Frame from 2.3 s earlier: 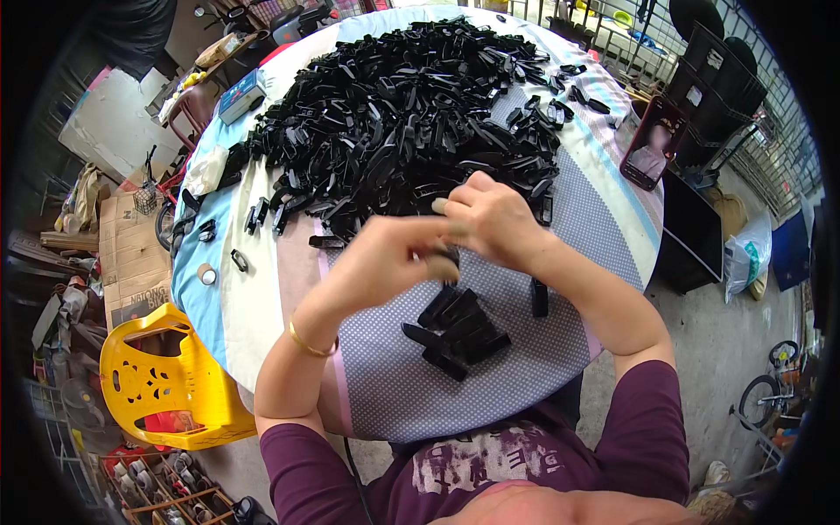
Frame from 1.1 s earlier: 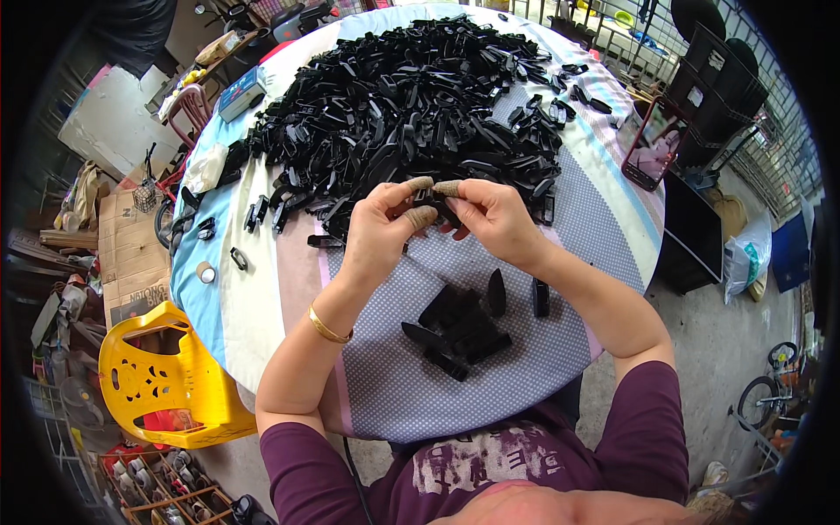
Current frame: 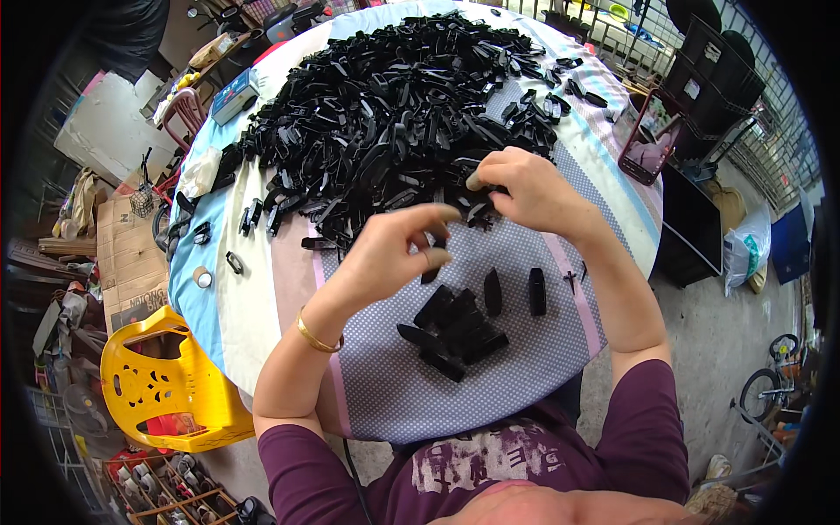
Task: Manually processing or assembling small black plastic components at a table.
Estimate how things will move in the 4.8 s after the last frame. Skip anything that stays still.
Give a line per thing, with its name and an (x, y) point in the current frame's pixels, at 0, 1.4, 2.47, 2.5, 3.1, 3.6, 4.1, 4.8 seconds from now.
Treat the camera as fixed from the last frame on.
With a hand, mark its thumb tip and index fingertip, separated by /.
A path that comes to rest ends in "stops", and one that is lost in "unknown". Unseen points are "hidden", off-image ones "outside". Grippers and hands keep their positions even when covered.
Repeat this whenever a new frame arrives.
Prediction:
black plastic clip: (433, 260) (438, 284) stops
black plastic clip: (480, 199) (431, 191) (446, 258) (453, 271) (477, 306) stops
black plastic clip: hidden hidden hidden hidden (474, 149) (441, 195) (433, 211) (426, 195)
left hand: (443, 260)/(451, 219) (419, 203)/(423, 177) (449, 246)/(452, 216) (461, 261)/(464, 229) (427, 209)/(427, 184) (446, 220)/(434, 180) (438, 225)/(432, 187) (428, 210)/(421, 177)
right hand: (491, 199)/(474, 181) (443, 201)/(437, 172) (467, 191)/(465, 177) (479, 169)/(478, 154) (485, 163)/(479, 149) (463, 181)/(448, 167) (442, 205)/(440, 182) (441, 202)/(439, 182)

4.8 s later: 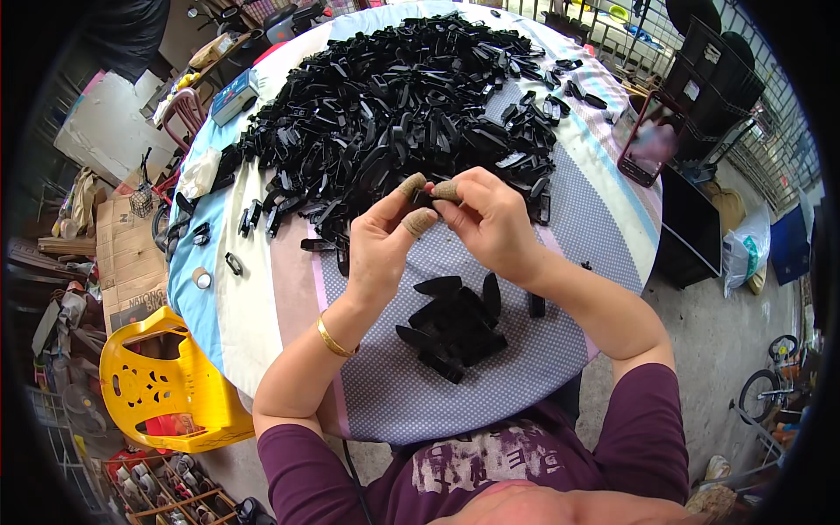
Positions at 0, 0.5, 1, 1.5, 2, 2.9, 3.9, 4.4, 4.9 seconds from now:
black plastic clip: (425, 197) (431, 213) (461, 286) (460, 329) stops
black plastic clip: hidden hidden (510, 159) (447, 197) (439, 175) (436, 192) (487, 289) stops
black plastic clip: hidden hidden hidden hidden hidden hidden (522, 172) (458, 175) (462, 182)
left hand: (428, 212)/(420, 179) (414, 211)/(422, 187) (479, 292)/(486, 267) (437, 207)/(442, 170) (431, 196)/(414, 169) (416, 187)/(422, 164) (470, 221)/(486, 204) (439, 188)/(448, 179) (455, 207)/(453, 182)
right hand: (440, 204)/(438, 184) (424, 240)/(429, 228) (518, 174)/(505, 149) (458, 217)/(441, 207) (454, 179)/(441, 177) (435, 204)/(437, 189) (534, 179)/(522, 166) (460, 183)/(448, 165) (467, 192)/(463, 154)

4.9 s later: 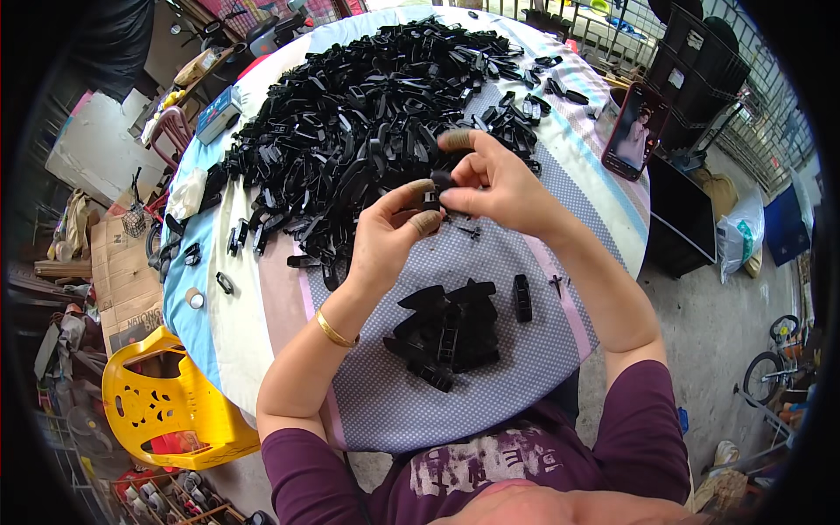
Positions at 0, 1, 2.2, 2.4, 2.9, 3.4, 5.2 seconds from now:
black plastic clip: (440, 192) (418, 188) (507, 330) stops
black plastic clip: hidden hidden (506, 165) (505, 155) (441, 184) (440, 190) (465, 283)
left hand: (436, 216)/(433, 190) (406, 194)/(407, 171) (499, 202)/(503, 186) (491, 199)/(497, 184) (423, 179)/(432, 172) (434, 210)/(429, 175) (506, 199)/(500, 190)
right hand: (446, 201)/(441, 162) (428, 194)/(430, 182) (506, 174)/(499, 150) (508, 170)/(502, 147) (458, 162)/(447, 159) (450, 187)/(445, 194) (522, 137)/(525, 129)

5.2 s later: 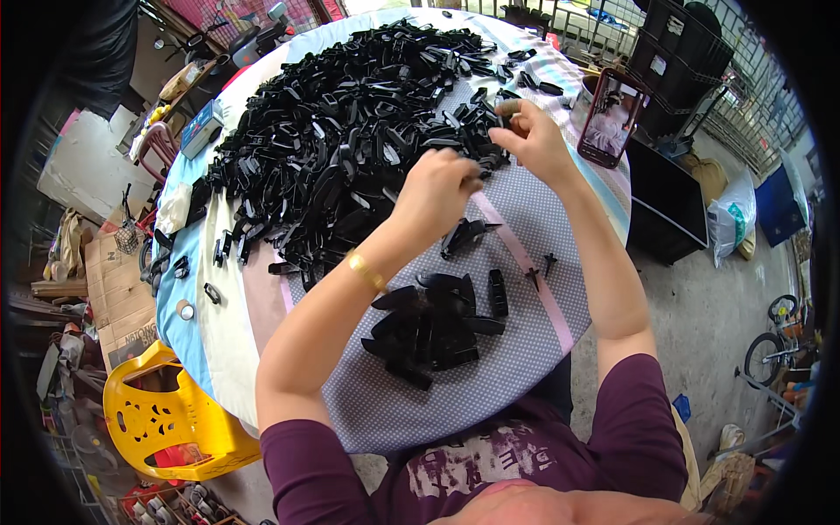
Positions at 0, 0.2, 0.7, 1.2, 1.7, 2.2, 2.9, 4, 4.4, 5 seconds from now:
black plastic clip: (507, 125) (500, 128) (437, 171) (419, 180) (424, 191) (423, 199) (445, 268) stops
black plastic clip: hidden hidden hidden hidden hidden hidden (452, 200) (424, 200) (427, 209) (428, 207)
left hand: (479, 195)/(473, 186) (487, 171)/(477, 160) (420, 179)/(409, 161) (406, 192)/(403, 164) (416, 197)/(415, 172) (408, 196)/(416, 176) (427, 227)/(436, 207) (408, 200)/(403, 161) (415, 217)/(422, 187) (437, 218)/(438, 188)
right hand: (493, 132)/(495, 124) (491, 116)/(490, 118) (441, 182)/(445, 154) (432, 194)/(427, 163) (426, 208)/(423, 179) (420, 224)/(422, 201) (470, 209)/(473, 194) (416, 230)/(417, 210) (419, 229)/(422, 214) (419, 226)/(411, 202)

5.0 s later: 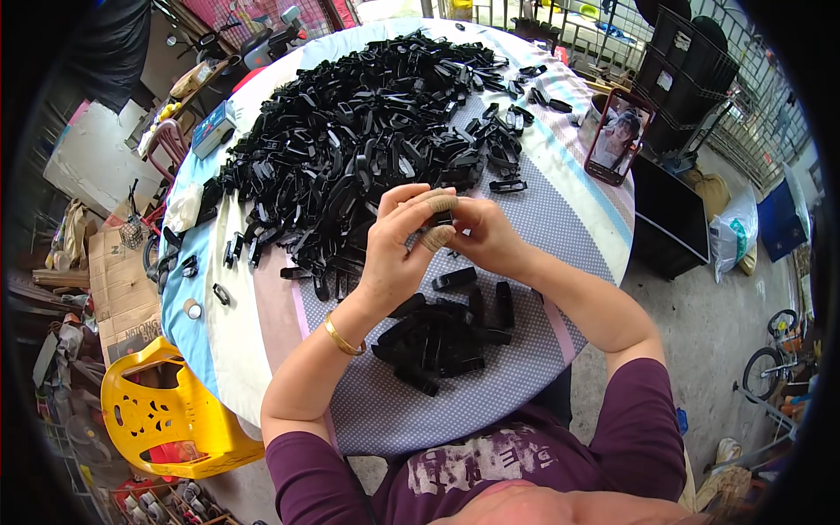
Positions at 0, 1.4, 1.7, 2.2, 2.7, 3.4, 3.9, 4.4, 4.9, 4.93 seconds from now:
black plastic clip: (440, 219) hidden (504, 303) (504, 362) stops
black plastic clip: hidden hidden hidden (480, 244) (446, 174) (423, 194) (426, 213) (455, 292) stops
black plastic clip: hidden hidden hidden hidden hidden hidden hidden (457, 196) (433, 189) (431, 192)
left hand: (448, 231)/(451, 201) (425, 231)/(432, 232) (496, 300)/(496, 282) (421, 236)/(432, 212) (413, 234)/(421, 222) (412, 199)/(411, 170) (416, 208)/(419, 177) (443, 234)/(453, 216) (425, 200)/(416, 180) (425, 203)/(418, 181)
right hand: (430, 237)/(423, 214) (383, 258)/(379, 196) (485, 171)/(481, 158) (492, 251)/(478, 234) (439, 174)/(438, 159) (433, 211)/(435, 192) (425, 240)/(426, 231) (464, 208)/(460, 193) (447, 192)/(441, 178) (445, 197)/(439, 179)

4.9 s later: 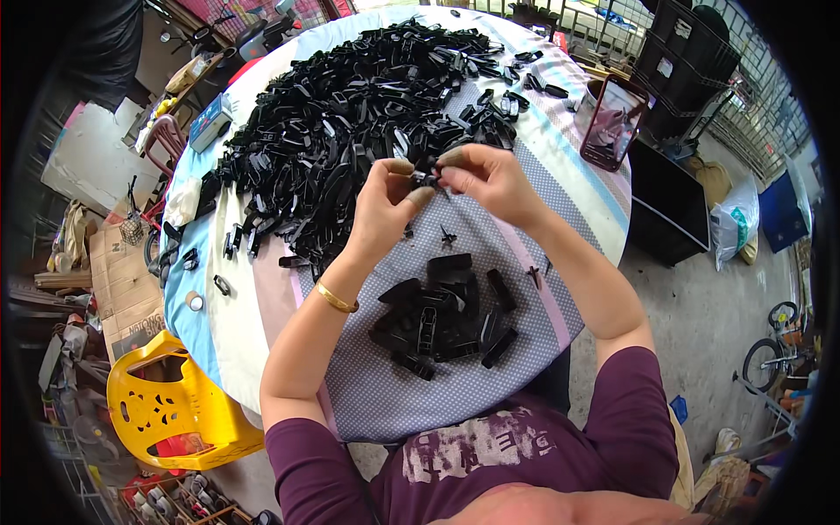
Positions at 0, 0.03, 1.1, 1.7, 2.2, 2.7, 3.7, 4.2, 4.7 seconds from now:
black plastic clip: (428, 177) (425, 180) (424, 197) (459, 228) (484, 252) stops
black plastic clip: hidden hidden hidden (480, 177) (444, 167) (426, 191) (457, 253) (452, 246) (452, 246)
black plastic clip: hidden hidden hidden hidden hidden hidden hidden (492, 144) (461, 147)
left hand: (421, 187)/(412, 168) (422, 190)/(414, 169) (414, 195)/(420, 178) (464, 224)/(460, 208) (431, 170)/(431, 157) (410, 201)/(411, 175) (466, 271)/(472, 241) (468, 162)/(458, 154) (419, 197)/(417, 179)
right hand: (443, 179)/(436, 165) (441, 184)/(434, 166) (425, 213)/(423, 195) (488, 180)/(481, 165) (455, 182)/(448, 159) (432, 207)/(427, 184) (487, 158)/(485, 141) (496, 146)/(499, 142) (463, 157)/(465, 133)

